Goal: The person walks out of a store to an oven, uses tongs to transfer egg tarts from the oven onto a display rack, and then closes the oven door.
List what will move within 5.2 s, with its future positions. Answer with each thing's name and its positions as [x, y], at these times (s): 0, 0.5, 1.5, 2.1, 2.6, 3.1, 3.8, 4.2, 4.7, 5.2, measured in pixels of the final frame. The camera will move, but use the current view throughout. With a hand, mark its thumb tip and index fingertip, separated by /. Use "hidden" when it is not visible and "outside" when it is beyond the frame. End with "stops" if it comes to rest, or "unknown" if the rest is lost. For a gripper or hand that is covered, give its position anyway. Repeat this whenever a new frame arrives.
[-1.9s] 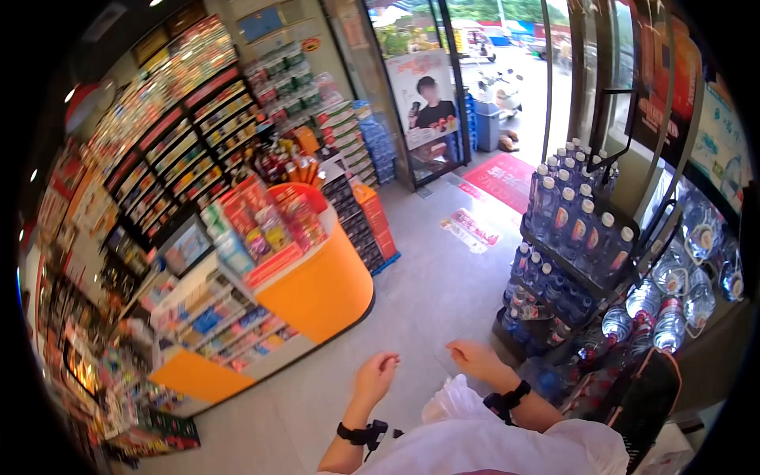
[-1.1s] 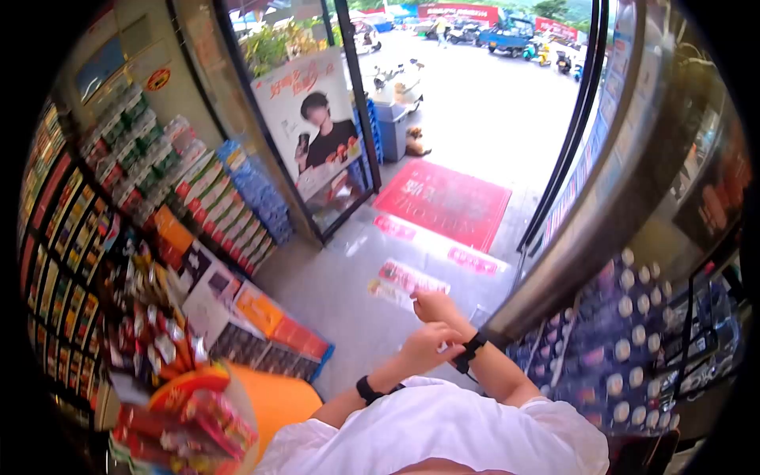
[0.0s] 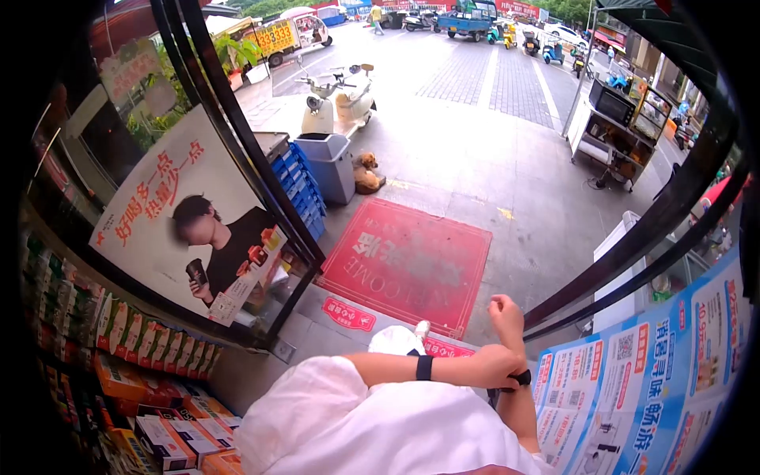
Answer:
glass oven door: [613, 107] [613, 107] [613, 107] [613, 107] [613, 107] [613, 107] [617, 112] [616, 121] stops
left hand: [514, 387]/[508, 373] [532, 250]/[523, 247] [598, 146]/[598, 147] [611, 125]/[611, 127] [613, 109]/[613, 109] [619, 101]/[619, 102] [621, 109]/[620, 109] [620, 121]/[619, 122] [616, 130]/[615, 129] [614, 130]/[612, 132]
right hand: [497, 301]/[497, 299] [509, 216]/[509, 216] [601, 165]/[600, 165] [628, 160]/[627, 160] [628, 133]/[627, 133] [641, 134]/[640, 135] [642, 134]/[642, 135] [641, 132]/[641, 132] [649, 118]/[649, 117] [654, 105]/[655, 105]

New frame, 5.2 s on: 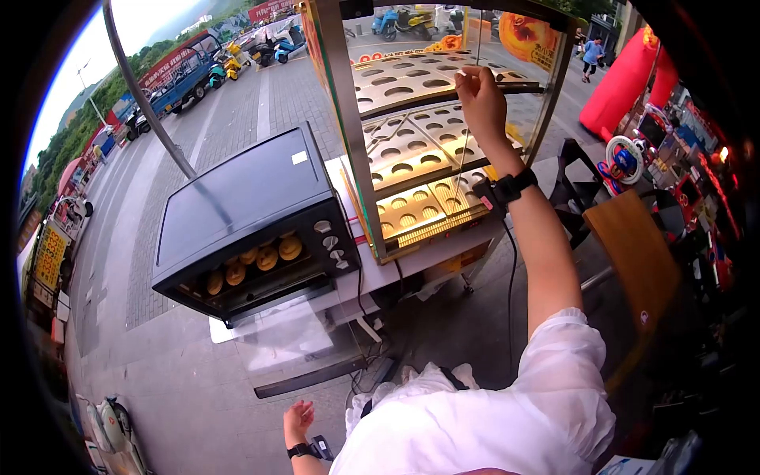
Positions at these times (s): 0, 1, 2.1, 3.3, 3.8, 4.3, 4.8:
glass display cabinet door: [416, 131] [319, 173] [307, 174] [355, 228] stops
metal wire tongs: [398, 133] [398, 133] [389, 124] [289, 377] [254, 341] [247, 308] [258, 285]
left hand: [300, 405]/[301, 401] [376, 280]/[364, 251] [371, 282]/[366, 248] [243, 377]/[242, 364] [216, 402]/[215, 393] [217, 402]/[216, 394] [215, 418]/[215, 411]
right hand: [457, 77]/[467, 74] [405, 189]/[402, 189] [377, 149]/[377, 146] [353, 394]/[348, 398] [299, 348]/[298, 351] [275, 316]/[273, 318] [273, 272]/[269, 279]

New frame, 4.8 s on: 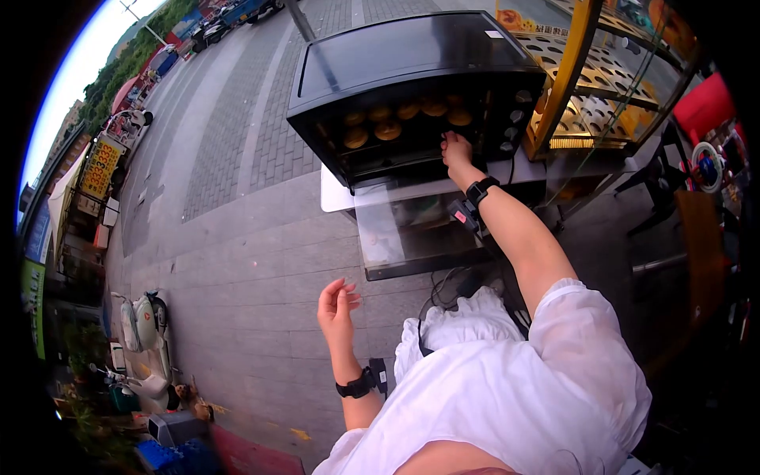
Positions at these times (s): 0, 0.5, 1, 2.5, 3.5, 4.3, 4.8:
metal wire tongs: [444, 133] [466, 143] [590, 274] [629, 79] [610, 63] [637, 181] [477, 153]
egg tart: [435, 108] [455, 129] [576, 264] [599, 66] [581, 52] stops
egg tart: [433, 108] [440, 112] [543, 237] [585, 54] [568, 41] stops
egg tart: hidden [422, 107] [515, 209] [586, 39] [574, 40] stops
left hand: [342, 290]/[342, 281] [359, 276]/[361, 266] [446, 229]/[450, 220] [467, 229]/[463, 222] [482, 212]/[480, 206] [456, 221]/[457, 213] [389, 264]/[392, 255]
right hand: [449, 130]/[442, 136] [485, 169]/[475, 172] [621, 296]/[609, 303] [639, 102]/[637, 106] [605, 73]/[607, 81] [643, 250]/[632, 247] [511, 171]/[502, 175]

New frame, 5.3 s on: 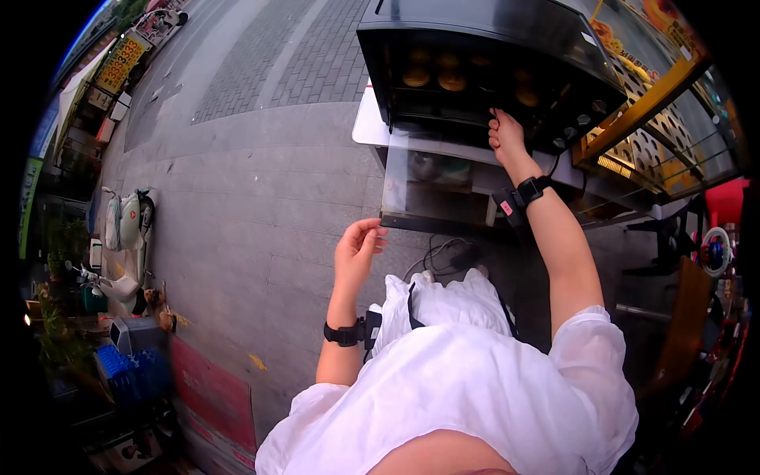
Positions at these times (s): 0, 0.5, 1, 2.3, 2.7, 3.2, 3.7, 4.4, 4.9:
metal wire tongs: [490, 110] [501, 100] [536, 141] [618, 254] [666, 300] [692, 160] [675, 120] [684, 163] [618, 246]
egg tart: [481, 64] [487, 68] [517, 108] [613, 208] [673, 261] [695, 139] [679, 101] [678, 106] hidden
egg tart: hidden hidden hidden [604, 170] [673, 229] [683, 115] [659, 78] stops
left hand: [373, 230]/[377, 222] [371, 236]/[376, 228] [425, 222]/[430, 215] [524, 215]/[527, 210] [585, 220]/[587, 217] [565, 206]/[565, 201] [555, 215]/[553, 208] [560, 217]/[559, 211] [526, 226]/[528, 219]
right hand: [497, 109]/[491, 112] [511, 117]/[503, 115] [553, 174]/[542, 173] [637, 300]/[627, 302] [677, 339]/[669, 337] [693, 189]/[687, 187] [675, 133]/[676, 142] [687, 208]/[679, 200] [640, 288]/[629, 287]

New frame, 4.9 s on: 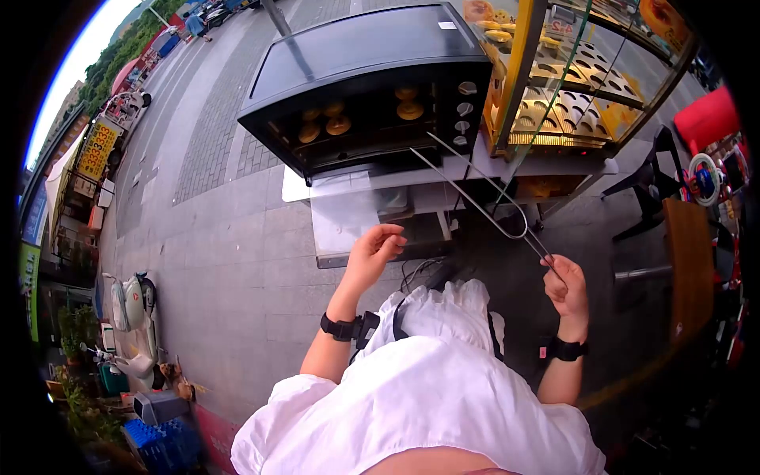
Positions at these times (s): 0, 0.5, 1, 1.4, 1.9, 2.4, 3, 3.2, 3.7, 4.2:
metal wire tongs: [513, 223] [426, 167] [397, 141] [413, 128] [413, 149] [517, 249] [644, 188] [618, 125] [586, 88] [590, 91]
egg tart: [410, 110] [410, 110] [410, 110] [408, 102] [406, 132] [496, 235] [630, 171] [600, 107] [566, 73] [564, 67]
egg tart: [406, 93] [406, 93] [406, 93] [400, 100] [391, 111] [456, 204] [610, 138] [582, 81] [552, 55] [551, 52]
egg tart: hidden hidden hidden hidden [371, 97] [417, 175] [599, 109] [586, 61] [561, 40] [564, 39]
left hand: [395, 238]/[401, 230] [333, 259]/[340, 252] [313, 263]/[318, 255] [301, 271]/[306, 265] [331, 254]/[337, 249] [417, 232]/[423, 226] [510, 219]/[515, 214] [492, 222]/[495, 218] [449, 239]/[450, 233] [453, 230]/[455, 224]
right hand: [561, 259]/[545, 262] [459, 193]/[451, 200] [404, 164]/[399, 163] [414, 130]/[411, 129] [437, 178]/[426, 177] [566, 281]/[548, 285] [671, 228]/[658, 224] [639, 158]/[628, 153] [603, 117]/[592, 111] [610, 129]/[600, 124]

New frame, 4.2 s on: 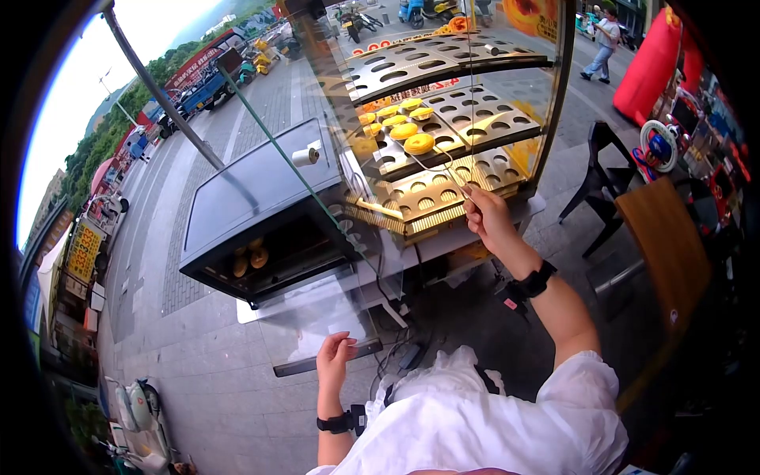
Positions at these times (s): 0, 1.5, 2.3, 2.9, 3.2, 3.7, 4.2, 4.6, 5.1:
metal wire tongs: [439, 163] [494, 250] [251, 317] [244, 307] [249, 292] [254, 279] [263, 279] [265, 264] [267, 274]
egg tart: [259, 258] [259, 258] [259, 258] [259, 256] [265, 252] [274, 246] [282, 241] [288, 242] [295, 244]
left hand: [345, 341]/[348, 335] [307, 350]/[312, 343] [256, 385]/[260, 379] [250, 384]/[254, 379] stops
right hand: [474, 193]/[462, 192] [520, 321]/[503, 318] [274, 333]/[273, 328] [254, 332]/[262, 317] [260, 310]/[264, 302] [266, 291]/[266, 289] [278, 295]/[277, 292] [266, 261]/[264, 264] [286, 292]/[283, 292]

